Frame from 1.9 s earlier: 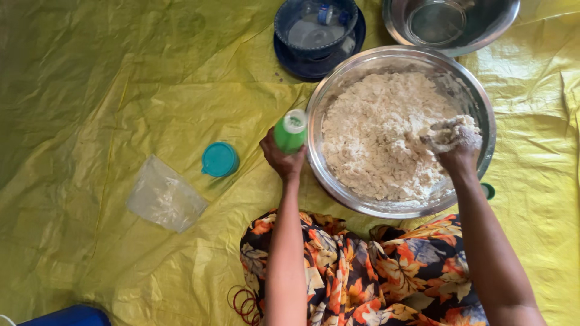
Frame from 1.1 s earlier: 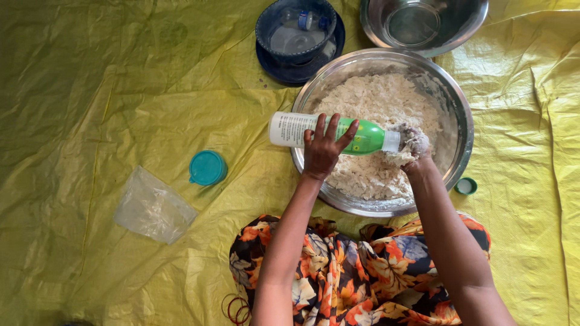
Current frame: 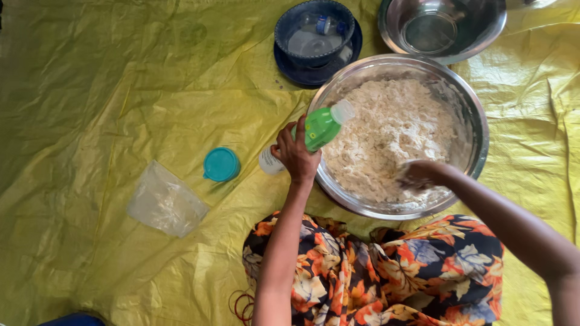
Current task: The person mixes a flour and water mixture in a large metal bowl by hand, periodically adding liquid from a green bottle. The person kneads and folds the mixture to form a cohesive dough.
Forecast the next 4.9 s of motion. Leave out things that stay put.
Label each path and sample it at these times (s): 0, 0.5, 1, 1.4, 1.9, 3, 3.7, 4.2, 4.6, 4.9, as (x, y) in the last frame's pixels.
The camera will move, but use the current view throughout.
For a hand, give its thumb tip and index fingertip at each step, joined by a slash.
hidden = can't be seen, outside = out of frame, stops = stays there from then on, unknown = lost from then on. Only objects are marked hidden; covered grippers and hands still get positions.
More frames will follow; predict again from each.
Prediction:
green and white plastic bottle: (306, 137) (354, 138) (365, 133) (293, 133) (266, 131) (274, 124) stops
crumbly flour dough: (391, 140) (386, 145) (386, 145) (384, 147) (378, 143) (387, 199) (387, 227) (370, 194) (372, 154) (377, 149)
left hand: (318, 143)/(303, 115) (357, 134)/(374, 116) (363, 135)/(384, 109) (307, 138)/(279, 112) (284, 133)/(246, 126) (361, 216)/(353, 202) (410, 233)/(398, 223) (435, 264)/(422, 253) (456, 268)/(439, 256) (442, 261)/(429, 250)
right hand: (398, 174)/(399, 180) (432, 117)/(427, 117) (448, 104)/(442, 102) (385, 74)/(376, 78) (373, 168)/(382, 166) (412, 135)/(408, 123) (417, 124)/(411, 120) (407, 137)/(403, 130) (406, 131)/(399, 118) (391, 150)/(393, 144)

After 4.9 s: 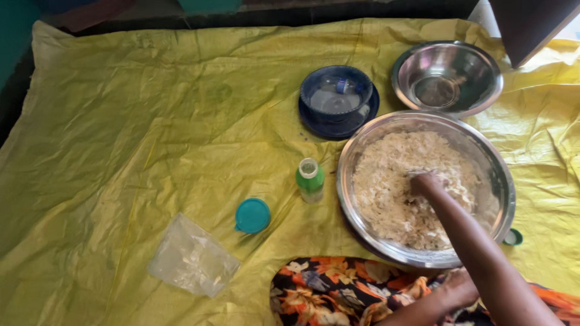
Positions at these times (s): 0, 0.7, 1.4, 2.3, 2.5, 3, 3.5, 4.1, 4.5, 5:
crumbly flour dough: (416, 189) (423, 177) (421, 180) (421, 164) (417, 178) (417, 173) (416, 168) (416, 176) (417, 176) (412, 177)
left hand: (485, 304)/(468, 293) (528, 313)/(513, 301) (490, 288)/(482, 278) (357, 178)/(340, 169) (355, 180)/(339, 173) (348, 177)/(342, 175) (347, 180)/(342, 176) (347, 182)/(340, 180) stops
right hand: (413, 194)/(414, 189) (415, 183)/(410, 163) (418, 192)/(412, 172) (416, 125)/(420, 121) (378, 146)/(391, 139) (384, 197)/(375, 178) (378, 161)/(385, 152) (397, 176)/(398, 164) (432, 163)/(420, 150) (444, 159)/(440, 163)

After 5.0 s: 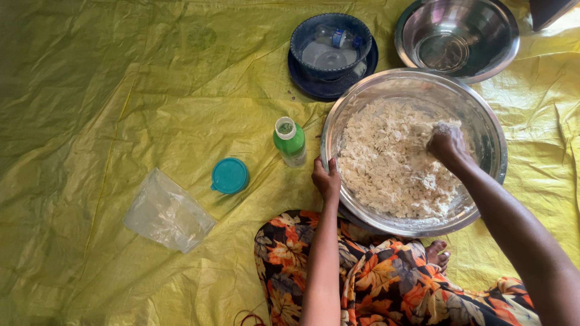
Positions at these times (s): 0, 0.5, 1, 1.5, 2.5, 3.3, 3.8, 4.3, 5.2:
crumbly flour dough: (401, 160) (402, 161) (408, 164) (405, 159) (403, 158) (398, 162) (394, 163) (394, 166) (390, 171)
left hand: (332, 158)/(324, 154) (332, 157)/(323, 153) (337, 156)/(327, 149) (324, 152)/(323, 147) (330, 158)/(324, 154) (328, 159)/(320, 156) (326, 158)/(318, 154) (429, 252)/(432, 245) (423, 270)/(390, 268)
right hand: (440, 138)/(434, 142) (412, 137)/(413, 135) (401, 109)/(413, 99) (345, 168)/(348, 159) (366, 143)/(358, 139) (400, 157)/(402, 143) (426, 139)/(423, 133) (409, 160)/(415, 156) (424, 148)/(412, 137)

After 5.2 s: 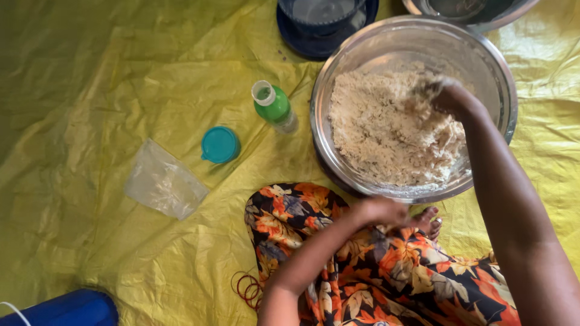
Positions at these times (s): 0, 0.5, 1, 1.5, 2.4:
crumbly flour dough: (396, 129) (407, 137) (407, 140) (405, 139) (400, 147)
left hand: (419, 229)/(387, 227) (379, 169)/(378, 162) (463, 264)/(460, 264) (491, 280)/(499, 277) (476, 247)/(474, 233)
right hand: (435, 103)/(423, 91) (405, 96)/(406, 89) (390, 113)/(396, 114) (387, 111)/(393, 112) (384, 121)/(388, 121)

